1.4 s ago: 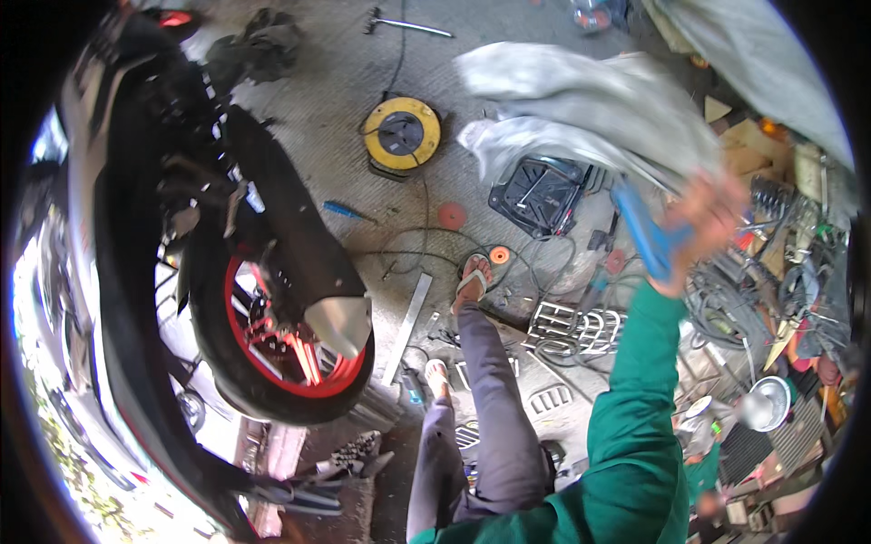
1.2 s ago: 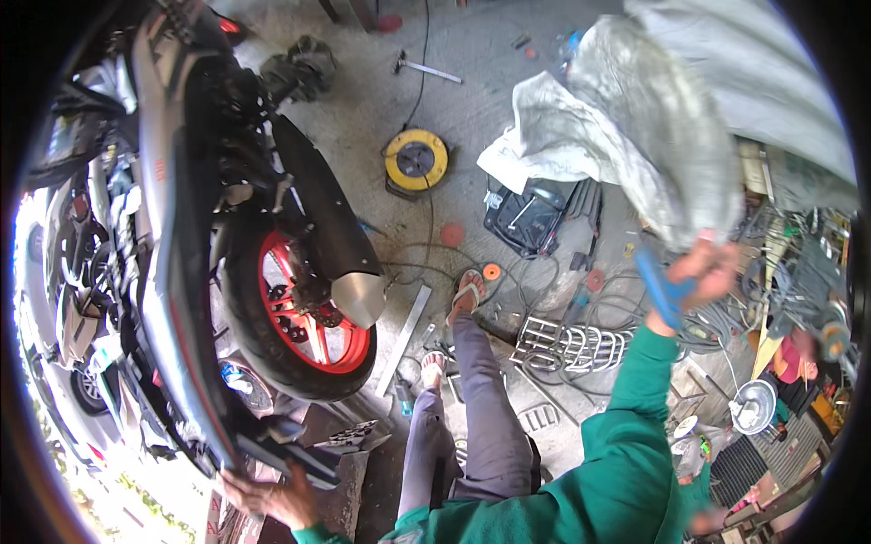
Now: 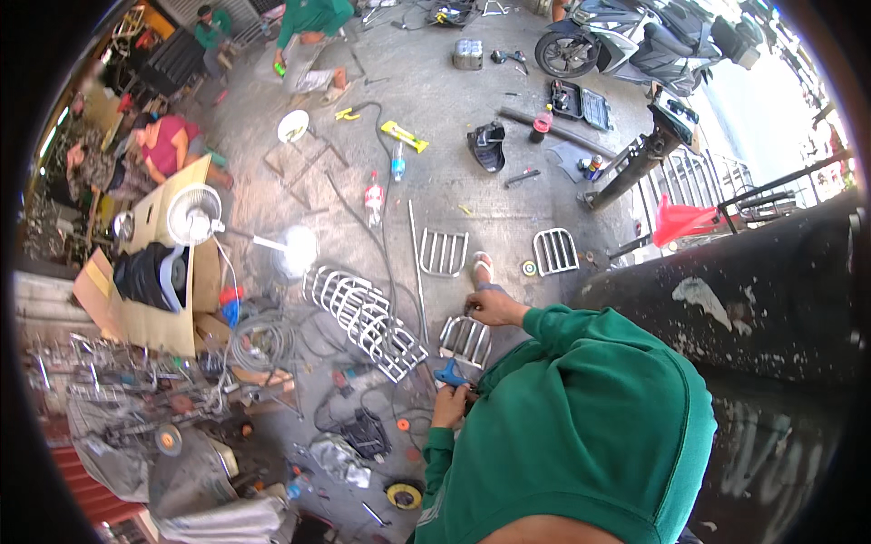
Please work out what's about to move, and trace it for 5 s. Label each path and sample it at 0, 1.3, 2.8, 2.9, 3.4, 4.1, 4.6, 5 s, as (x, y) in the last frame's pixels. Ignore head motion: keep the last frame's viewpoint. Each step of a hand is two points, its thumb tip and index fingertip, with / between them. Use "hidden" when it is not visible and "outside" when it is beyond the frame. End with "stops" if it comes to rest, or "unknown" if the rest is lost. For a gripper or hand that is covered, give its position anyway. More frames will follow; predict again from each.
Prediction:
blue T-handle hex key: (450, 374) (430, 36) (523, 10) (522, 17) (518, 35) (537, 29) (538, 16) (549, 10)
left hand: (463, 380)/(465, 386) (443, 30)/(438, 32) (525, 4)/(531, 10) (510, 18)/(514, 23) (473, 45)/(475, 49) (504, 50)/(504, 54) (535, 6)/(542, 8) outside
right hand: (467, 319)/(454, 302) (468, 45)/(473, 56) (523, 6)/(521, 11) (520, 14)/(520, 18) (516, 33)/(517, 36) (535, 27)/(540, 28) (540, 14)/(542, 16) (554, 7)/(557, 11)

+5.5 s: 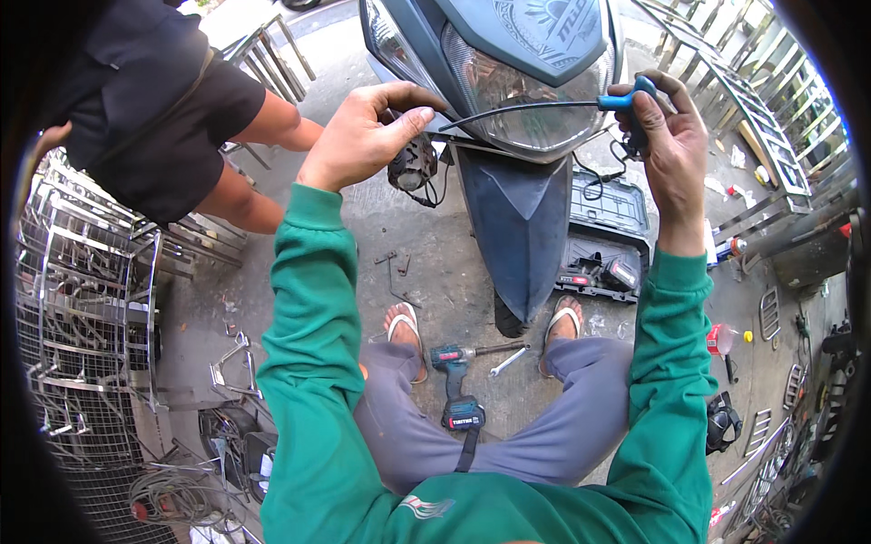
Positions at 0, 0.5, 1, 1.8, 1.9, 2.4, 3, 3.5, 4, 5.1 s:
blue T-handle hex key: (623, 102) (604, 111) (603, 109) (610, 135) (611, 136) (612, 114) (613, 115) (612, 100) (618, 106) (616, 126)
left hand: (432, 117)/(435, 120) (442, 134)/(446, 127) (444, 127)/(448, 125) (449, 141)/(449, 135) (450, 143)/(449, 136) (442, 110)/(455, 111) (444, 117)/(454, 119) (415, 110)/(433, 101) (430, 161)/(430, 139) (438, 158)/(432, 141)
right hand: (639, 92)/(636, 71) (622, 104)/(621, 85) (624, 96)/(623, 80) (623, 104)/(614, 101) (631, 103)/(616, 101) (657, 121)/(623, 101) (630, 102)/(620, 75) (638, 108)/(624, 76) (640, 110)/(628, 75) (646, 142)/(626, 108)

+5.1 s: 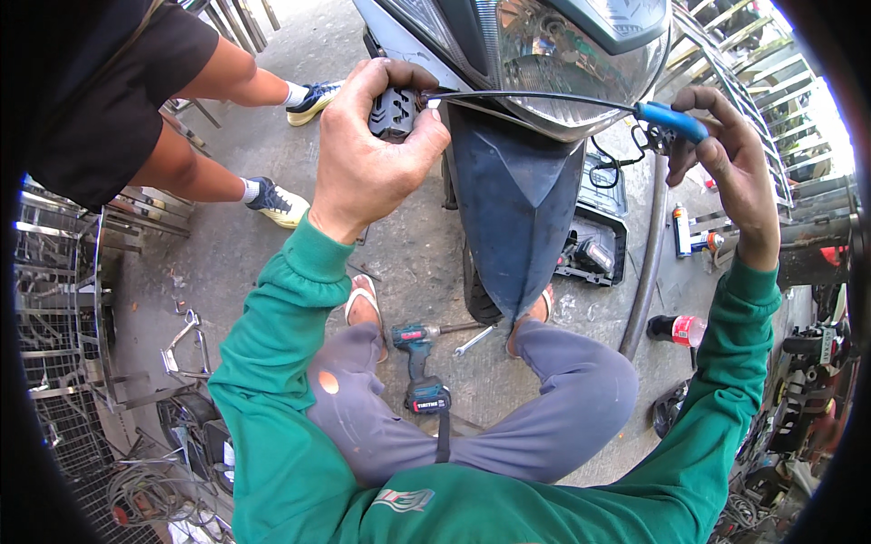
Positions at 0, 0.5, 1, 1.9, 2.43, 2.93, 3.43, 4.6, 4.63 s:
blue T-handle hex key: (663, 117) (662, 120) (658, 111) (666, 129) (662, 122) (656, 122) (672, 147) (665, 125) (668, 122)
right hand: (703, 149)/(671, 99) (695, 104)/(663, 107) (683, 86)/(655, 84) (703, 147)/(677, 106) (684, 140)/(670, 101) (678, 111)/(675, 75) (686, 207)/(692, 122) (687, 93)/(660, 101) (688, 87)/(662, 96)

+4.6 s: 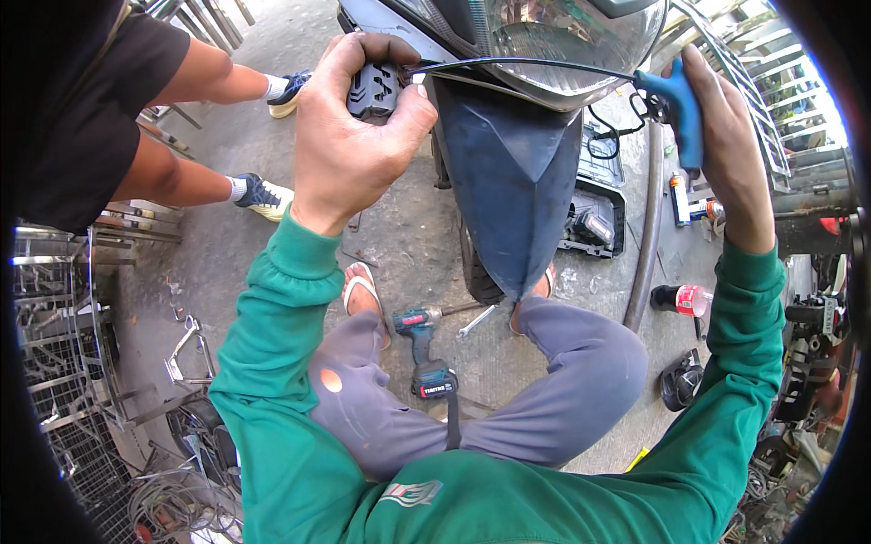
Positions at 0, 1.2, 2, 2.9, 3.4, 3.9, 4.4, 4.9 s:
blue T-handle hex key: (668, 88) (661, 71) (659, 97) (674, 99) (651, 86) (664, 72) (658, 86) (661, 79)
right hand: (689, 52)/(660, 62) (684, 62)/(657, 72) (674, 55)/(663, 118) (680, 117)/(671, 98) (655, 95)/(641, 90) (686, 58)/(669, 60) (673, 46)/(660, 73) (676, 53)/(671, 109)

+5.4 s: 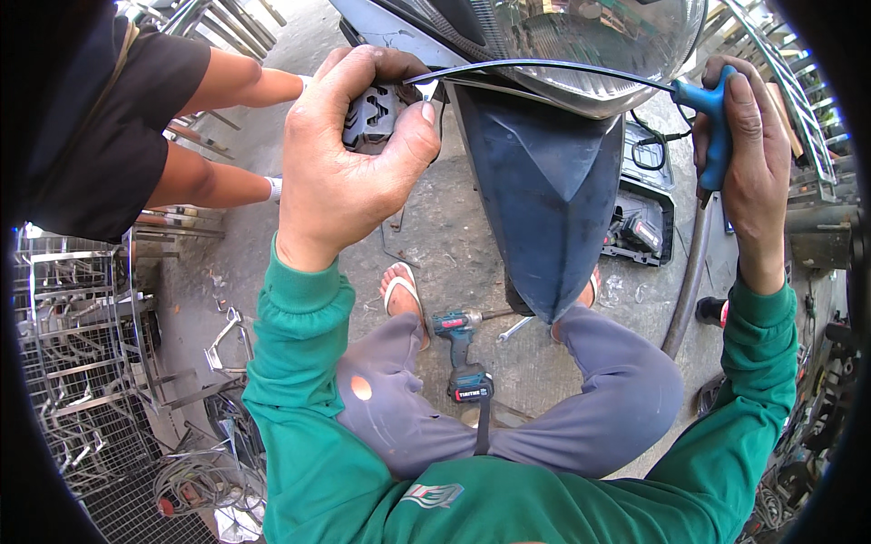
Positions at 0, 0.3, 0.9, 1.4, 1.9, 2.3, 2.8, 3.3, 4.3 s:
blue T-handle hex key: (702, 99) (708, 105) (699, 93) (704, 84) (689, 80) (694, 89) (693, 85) (694, 91) (696, 102)
left hand: (424, 115)/(416, 79) (423, 115)/(415, 82) (420, 112)/(415, 83) (421, 112)/(417, 80) (425, 111)/(423, 74) (420, 103)/(420, 65) (425, 99)/(427, 65) (433, 99)/(425, 64) (415, 114)/(410, 78)
right hand: (737, 86)/(698, 71) (747, 95)/(710, 70) (734, 85)/(704, 54) (738, 70)/(704, 52) (716, 58)/(688, 57) (715, 77)/(698, 67) (706, 63)/(701, 114) (711, 63)/(717, 125) (678, 114)/(686, 85)

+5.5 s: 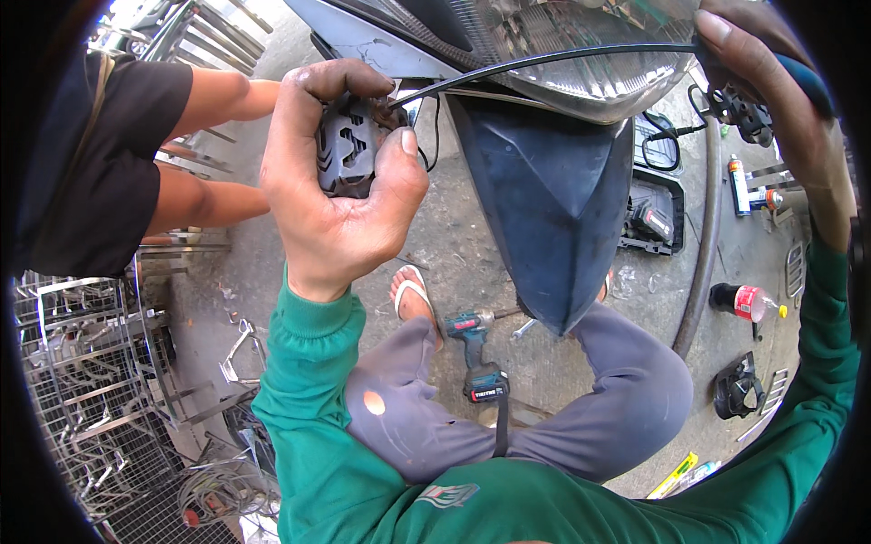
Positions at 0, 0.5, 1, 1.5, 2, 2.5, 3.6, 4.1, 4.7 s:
blue T-handle hex key: (762, 57) (774, 60) (712, 23) (703, 21) (773, 286) (436, 396) (240, 250) (252, 258) (250, 262)
left hand: (401, 134)/(376, 82) (410, 134)/(382, 78) (426, 117)/(401, 59) (426, 104)/(402, 54) (328, 97)/(319, 30) (381, 369)/(425, 313) (252, 231)/(258, 207) (264, 241)/(274, 217) (260, 245)/(269, 218)
right hand: (721, 77)/(717, 52) (718, 50)/(707, 35) (674, 38)/(662, 9) (674, 29)/(652, 4) (805, 271)/(741, 230) (445, 372)/(357, 329) (398, 166)/(360, 74) (400, 170)/(368, 76) (407, 164)/(373, 70)

